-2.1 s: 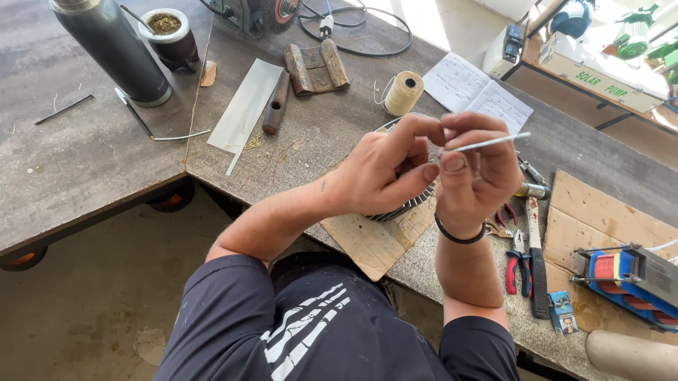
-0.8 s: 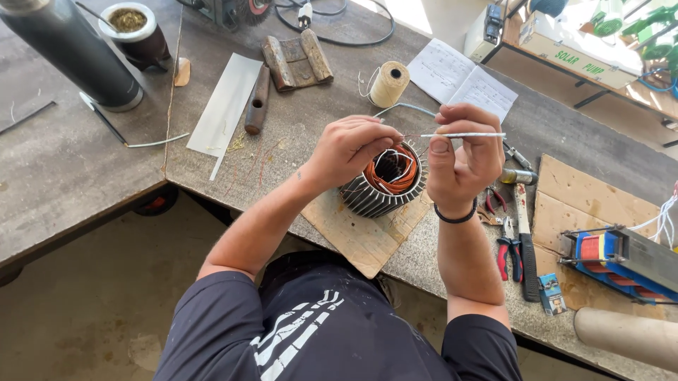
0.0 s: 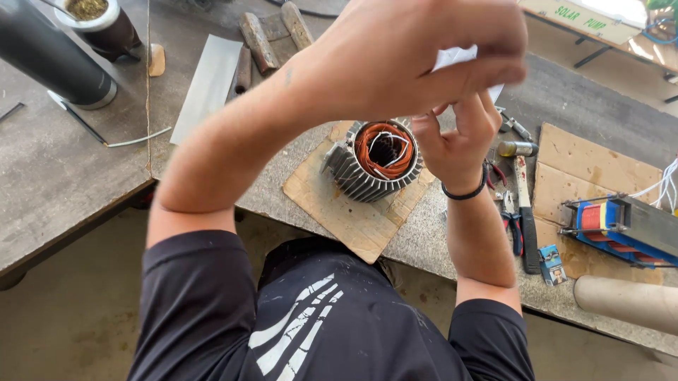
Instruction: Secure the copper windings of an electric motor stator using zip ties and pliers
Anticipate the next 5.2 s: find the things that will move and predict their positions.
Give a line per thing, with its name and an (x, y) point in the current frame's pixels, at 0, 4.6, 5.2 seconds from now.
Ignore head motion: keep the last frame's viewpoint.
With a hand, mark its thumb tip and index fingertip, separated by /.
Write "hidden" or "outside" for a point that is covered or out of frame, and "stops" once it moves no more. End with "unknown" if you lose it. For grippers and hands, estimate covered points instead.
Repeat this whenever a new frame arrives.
right hand: (431, 111)/(439, 105) (378, 124)/(379, 137) (385, 125)/(383, 137)

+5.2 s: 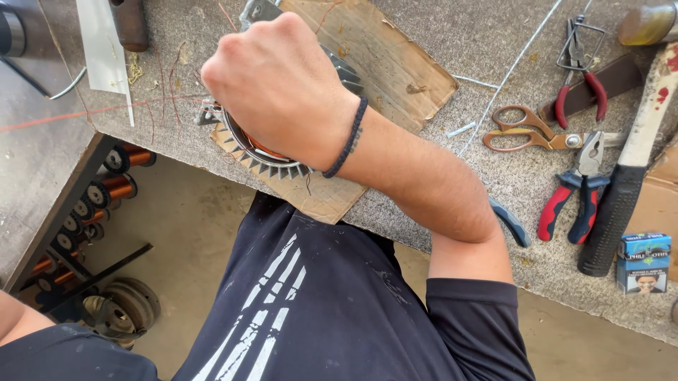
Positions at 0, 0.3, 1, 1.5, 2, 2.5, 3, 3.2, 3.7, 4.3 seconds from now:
thin copper lead wire: hidden (224, 254) (171, 116) (134, 156) (134, 165) (138, 163) (129, 161) (124, 171) (123, 171) (116, 171)
right hand: (252, 81)/(250, 108) (256, 54)/(264, 83) outside/(247, 11) (229, 99)/(253, 120) (220, 101)/(243, 125) (230, 97)/(250, 123) (222, 89)/(242, 113) (232, 92)/(256, 121) (236, 93)/(257, 117) (227, 90)/(251, 112)

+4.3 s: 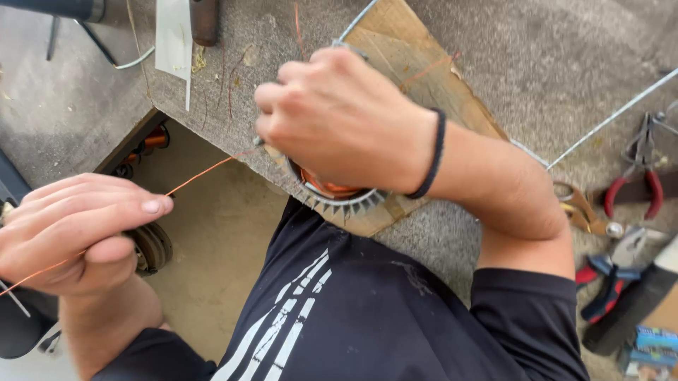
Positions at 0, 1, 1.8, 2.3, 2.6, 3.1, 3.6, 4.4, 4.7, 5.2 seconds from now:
blue-handled cutting pliers: hidden (426, 304) (426, 304) (426, 304) (426, 304) (491, 257) (416, 208) (364, 164) (351, 160) (459, 242)
thin copper lead wire: (175, 190) (142, 187) (249, 139) (114, 231) (180, 234) (81, 216) (72, 213) (25, 206) outside hidden
left hand: (123, 249)/(153, 207) (144, 202)/(161, 204) (164, 192)/(183, 186) (187, 280)/(239, 257) (152, 236)/(203, 243) (120, 257)/(174, 255) (96, 251)/(156, 240) (39, 245)/(122, 228) (17, 250)/(104, 228) (193, 37)/(219, 53)
right hand: (285, 120)/(303, 142) (446, 295)/(522, 282) (290, 113)/(314, 119) (67, 247)/(106, 248) (400, 315)/(391, 309) (470, 256)/(513, 253) (435, 251)/(429, 216) (396, 225)/(362, 160) (369, 201)/(342, 152) (401, 262)/(453, 243)

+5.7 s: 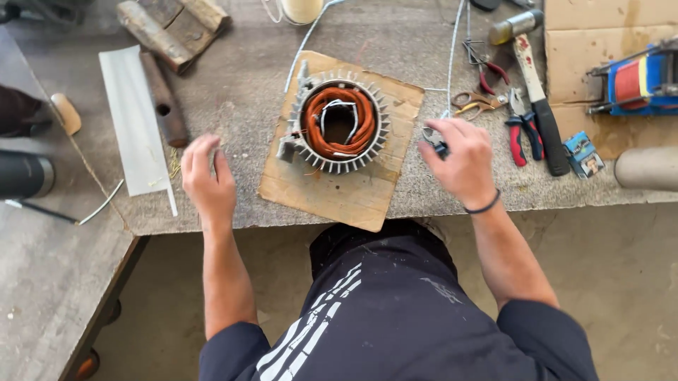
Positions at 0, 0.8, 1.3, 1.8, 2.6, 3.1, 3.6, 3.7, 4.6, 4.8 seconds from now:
thin white insulating sleeve: (435, 90) (435, 90) (428, 92) (420, 96) (385, 65) (387, 67) (362, 88) (362, 93) (353, 118) (352, 120)
left hand: (217, 151)/(218, 138) (345, 176)/(351, 177) (315, 197)/(325, 199) (355, 134)/(353, 104) (363, 112)/(375, 99) (358, 112)/(371, 104) (359, 121)/(364, 115) (355, 118)/(358, 113) (343, 132)/(356, 99) (343, 130)/(356, 97)
right hand: (414, 144)/(424, 123) (543, 52)/(534, 74) (441, 93)/(442, 95) (400, 109)/(404, 104) (375, 76)/(383, 77) (377, 79)/(382, 80) (355, 97)/(363, 97) (355, 103)/(361, 101) (350, 124)/(356, 124) (350, 127)/(364, 126)

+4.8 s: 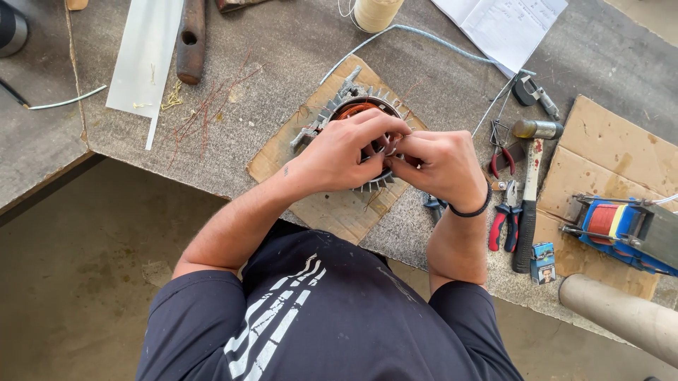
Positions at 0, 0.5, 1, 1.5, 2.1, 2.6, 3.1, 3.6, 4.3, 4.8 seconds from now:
short white sleeve piece: (450, 179) (450, 179) (450, 179) (450, 179) (445, 176) (469, 197) (373, 131) (380, 118) (356, 121) (357, 123)
left hand: (379, 153)/(410, 130) (391, 149)/(395, 144) (372, 172)/(376, 166) (330, 145)/(331, 138) (329, 144)/(330, 140) (341, 134)/(347, 120) (363, 125)/(369, 118) (350, 118)/(367, 106) (352, 124)/(363, 109) (355, 128)/(361, 121)
right hand: (386, 153)/(400, 158) (408, 151)/(402, 136) (494, 150)/(496, 130) (482, 204)/(484, 192) (451, 176)/(458, 182) (464, 197)/(470, 192) (373, 139)/(395, 105) (371, 120)/(383, 113) (359, 121)/(373, 92) (349, 126)/(357, 122)

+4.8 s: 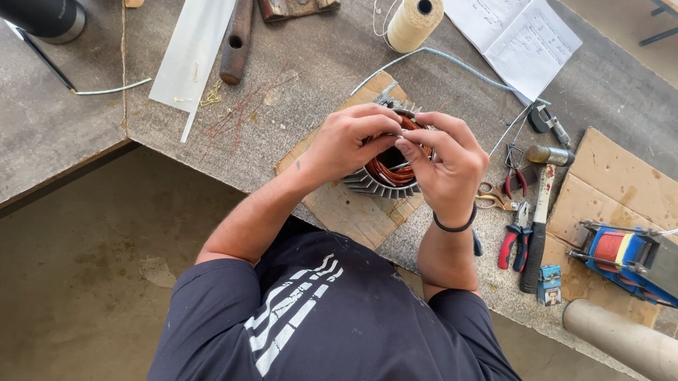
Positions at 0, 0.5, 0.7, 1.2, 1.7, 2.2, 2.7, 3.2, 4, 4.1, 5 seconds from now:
finned motor stator with copper windings: (389, 152) (389, 152) (389, 152) (389, 152) (389, 152) (393, 154) (400, 176) (417, 162) stops
small stained cardboard sheet: (368, 171) (368, 171) (368, 171) (368, 171) (368, 171) (373, 170) (387, 165) (398, 158) stops
left hand: (399, 138)/(406, 132) (394, 133)/(402, 132) (400, 131)/(403, 128) (393, 135)/(392, 134) (380, 141)/(399, 115) (332, 128)/(376, 108) (346, 210)/(363, 149) (408, 168)/(415, 163) (407, 168)/(417, 167) (413, 167)/(420, 166) (421, 178)/(421, 179)
right hand: (398, 135)/(407, 132) (397, 129)/(401, 125) (401, 126)/(404, 124) (405, 128)/(406, 127) (434, 142)/(442, 125) (376, 231)/(414, 198) (402, 246)/(431, 193) (467, 191)/(475, 184) (432, 181)/(434, 176) (426, 184)/(427, 181) (421, 180)/(423, 181)

